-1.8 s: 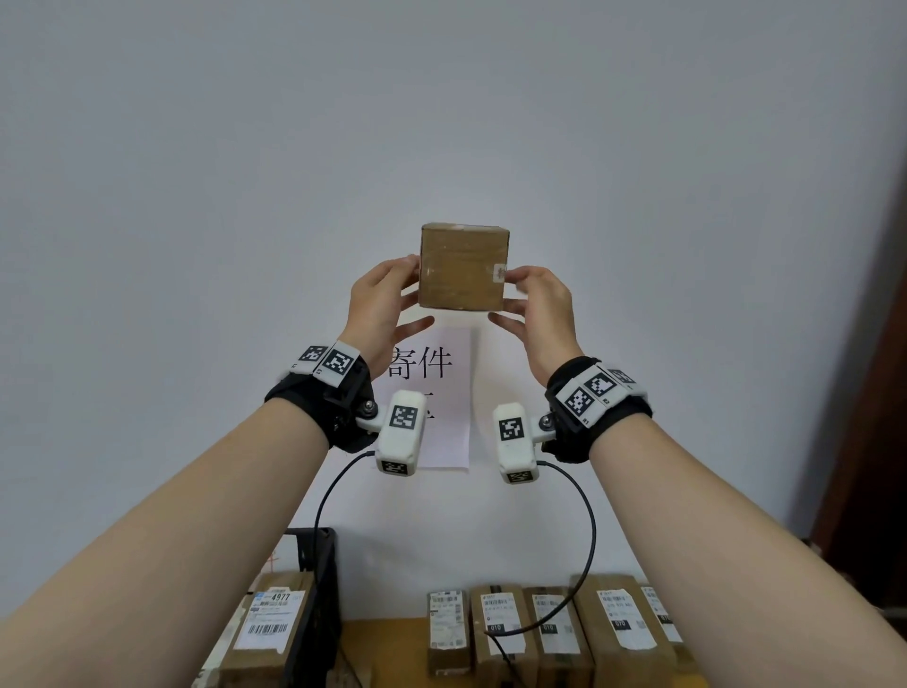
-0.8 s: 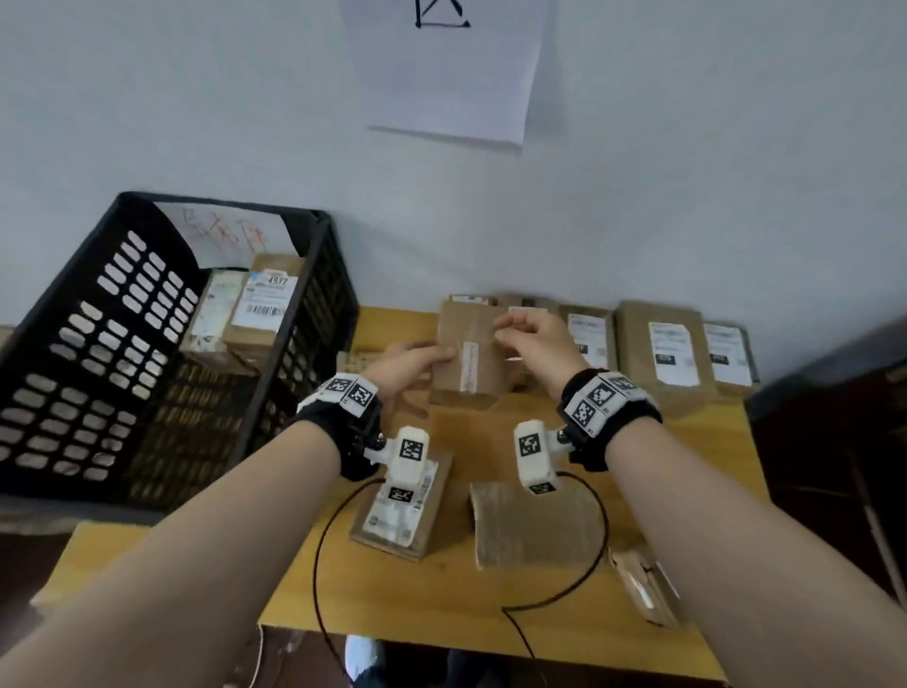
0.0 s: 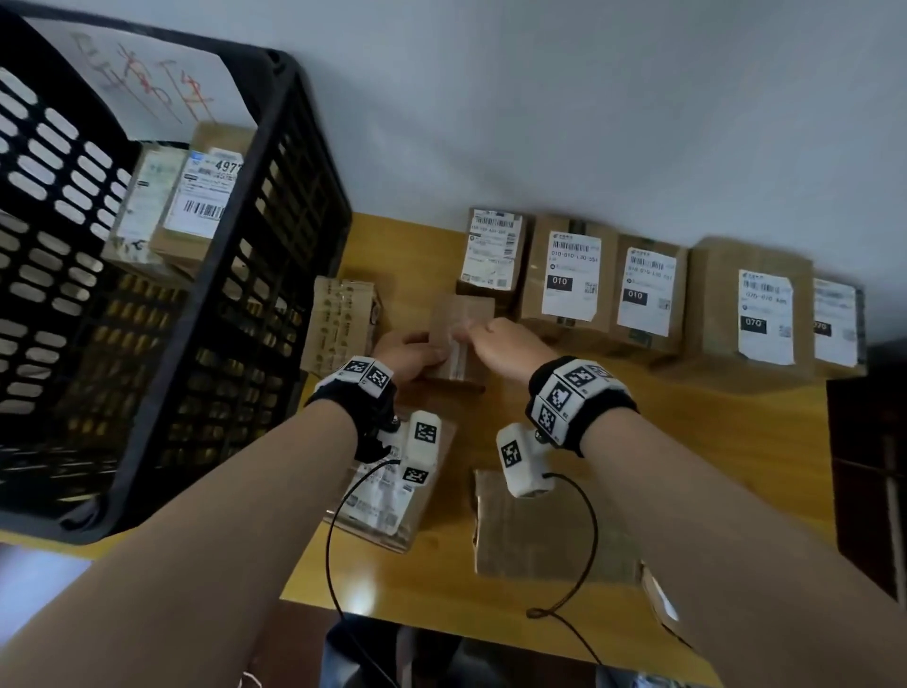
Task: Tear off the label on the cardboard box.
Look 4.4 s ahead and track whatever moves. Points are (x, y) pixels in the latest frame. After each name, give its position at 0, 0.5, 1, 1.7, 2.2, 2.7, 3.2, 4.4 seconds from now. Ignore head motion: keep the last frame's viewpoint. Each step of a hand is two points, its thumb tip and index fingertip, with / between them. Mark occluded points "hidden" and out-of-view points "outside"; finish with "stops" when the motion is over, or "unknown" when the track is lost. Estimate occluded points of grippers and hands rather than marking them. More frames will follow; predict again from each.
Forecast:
left hand: (446, 353)/(441, 340) (447, 355)/(440, 340) (436, 362)/(436, 343) (451, 351)/(446, 343) (440, 351)/(436, 342) (442, 346)/(429, 334) (438, 349)/(436, 342) (436, 327)/(433, 327)
right hand: (467, 318)/(472, 359) (460, 324)/(473, 363) (491, 303)/(475, 334) (466, 321)/(474, 348) (494, 304)/(494, 332) (481, 311)/(489, 351) (467, 322)/(468, 343) (480, 335)/(457, 332)

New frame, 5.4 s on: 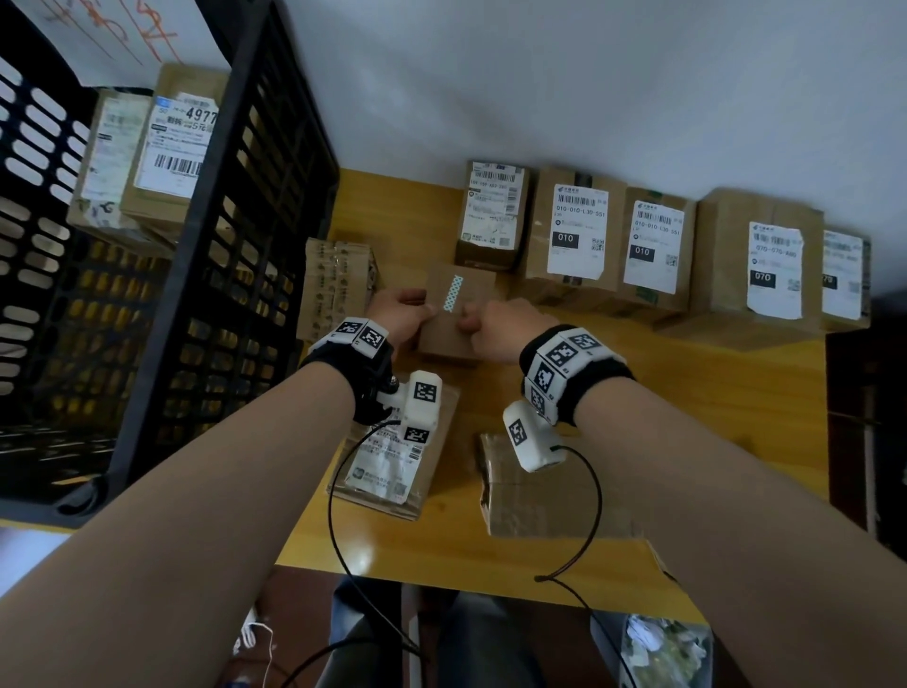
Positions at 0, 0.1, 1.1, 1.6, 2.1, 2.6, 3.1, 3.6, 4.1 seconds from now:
left hand: (435, 309)/(429, 296) (434, 308)/(430, 296) (433, 285)/(420, 291) (442, 304)/(433, 295) (447, 307)/(433, 298) (442, 303)/(431, 283) (411, 308)/(420, 275) (446, 311)/(430, 303) (444, 310)/(429, 287)
right hand: (474, 334)/(457, 334) (469, 334)/(457, 335) (524, 329)/(491, 327) (479, 318)/(454, 317) (465, 320)/(472, 324) (500, 293)/(509, 309) (513, 311)/(505, 262) (494, 301)/(480, 272) (467, 316)/(453, 319)

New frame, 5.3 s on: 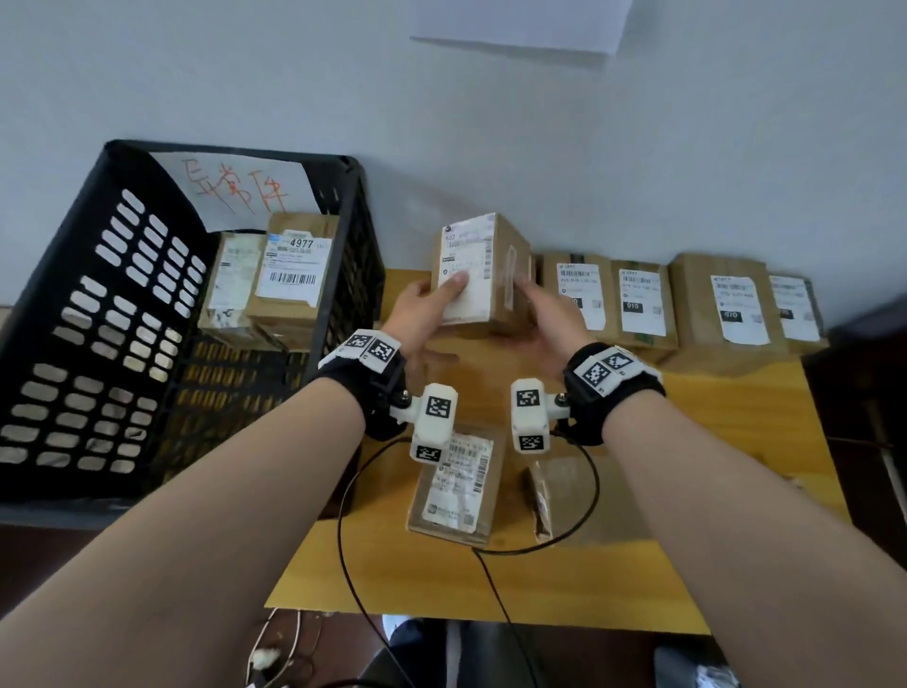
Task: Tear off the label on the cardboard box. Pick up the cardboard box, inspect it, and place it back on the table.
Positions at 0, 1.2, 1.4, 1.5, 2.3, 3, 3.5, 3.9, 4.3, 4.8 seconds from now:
crumpled cardboard box with printed tape and torn label: hidden hidden hidden (409, 341) (461, 275) hidden hidden hidden hidden hidden
left hand: (466, 277)/(441, 286) (436, 280)/(429, 274) (410, 277)/(407, 260) (403, 290)/(389, 274) (443, 256)/(447, 262) unknown
right hand: (509, 279)/(506, 292) (502, 292)/(490, 289) (465, 307)/(463, 314) (450, 318)/(452, 327) (484, 251)/(480, 266) unknown

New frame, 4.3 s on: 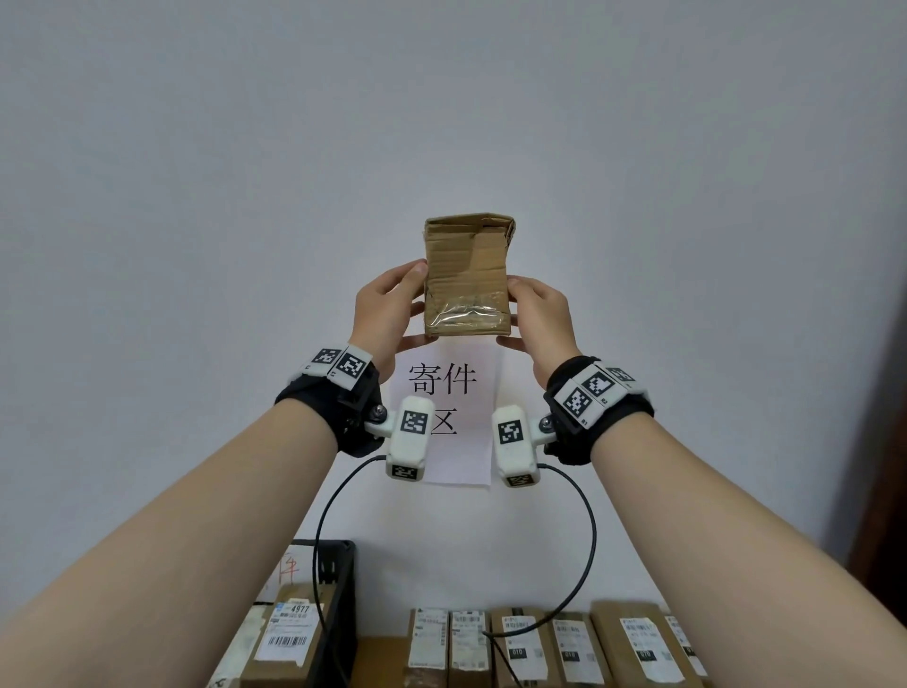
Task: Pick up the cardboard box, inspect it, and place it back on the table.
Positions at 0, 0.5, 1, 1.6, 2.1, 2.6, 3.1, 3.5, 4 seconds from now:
crumpled cardboard box with printed tape and torn label: (468, 275) (473, 280) (483, 280) (483, 283) (482, 286) (483, 284) (478, 293) (477, 287) (467, 275)
left hand: (423, 265)/(430, 265) (429, 269)/(436, 270) (461, 279)/(453, 280) (459, 280)/(462, 277) (454, 279)/(456, 276) (461, 289)/(445, 285) (465, 289)/(439, 291) (447, 284)/(444, 281) (416, 258)/(443, 272)
right hand: (511, 286)/(492, 281) (515, 285)/(495, 290) (506, 300)/(497, 287) (503, 293)/(489, 295) (516, 294)/(495, 283) (533, 280)/(507, 282) (504, 300)/(499, 288) (494, 296)/(499, 278) (532, 309)/(507, 268)

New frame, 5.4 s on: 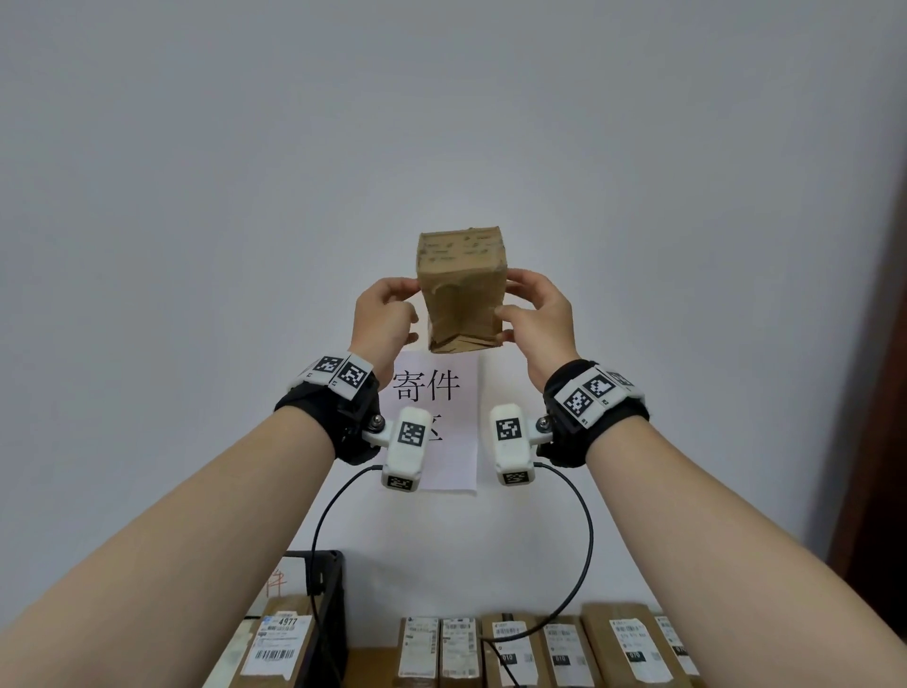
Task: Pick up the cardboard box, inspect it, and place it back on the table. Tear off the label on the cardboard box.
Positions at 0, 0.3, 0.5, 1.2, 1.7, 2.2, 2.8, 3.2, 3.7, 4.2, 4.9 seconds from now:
crumpled cardboard box with printed tape and torn label: (462, 288) (463, 289) (460, 300) (460, 295) (444, 386) (417, 602) outside outside outside outside outside
left hand: (404, 315)/(421, 287) (404, 296)/(417, 285) (406, 284)/(417, 285) (405, 266)/(423, 277) (411, 397)/(421, 384) (398, 609)/(393, 600) outside outside outside outside outside
right hand: (503, 317)/(500, 274) (499, 320)/(501, 293) (500, 320)/(499, 294) (516, 299)/(497, 278) (475, 391)/(475, 373) (444, 614)/(444, 592) outside outside outside (445, 683)/outside outside

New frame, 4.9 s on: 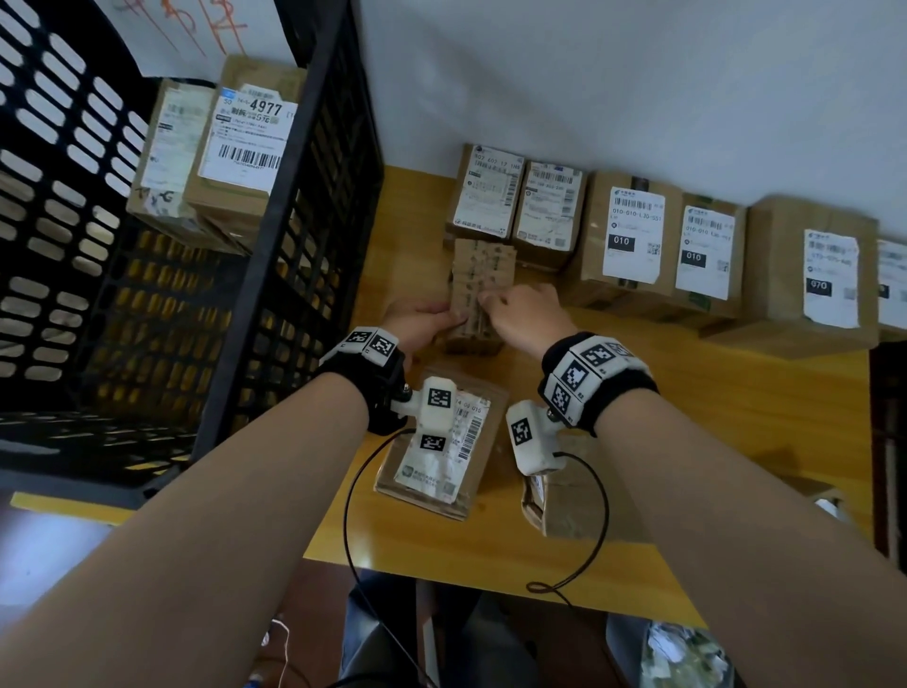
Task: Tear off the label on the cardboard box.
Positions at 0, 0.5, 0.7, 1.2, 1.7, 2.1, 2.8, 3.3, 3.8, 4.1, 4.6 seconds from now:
crumpled cardboard box with printed tape and torn label: (479, 294) (478, 296) (478, 294) (488, 293) (481, 297) (479, 296) (482, 296) (469, 302) (466, 307) (465, 307) (458, 313)
left hand: (464, 314)/(458, 307) (469, 305)/(462, 308) (465, 315)/(456, 310) (449, 313)/(440, 293) (462, 324)/(452, 303) (463, 323)/(453, 305) (448, 323)/(443, 312) (451, 304)/(455, 306) (453, 302)/(453, 310) (450, 305)/(450, 313) (434, 320)/(439, 292)
right hand: (486, 290)/(482, 305) (485, 296)/(481, 309) (498, 266)/(487, 286) (500, 273)/(494, 305) (490, 306)/(490, 327) (493, 319)/(479, 320) (516, 280)/(496, 300) (483, 294)/(475, 302) (471, 316)/(467, 314) (474, 304)/(461, 314) (496, 285)/(473, 298)

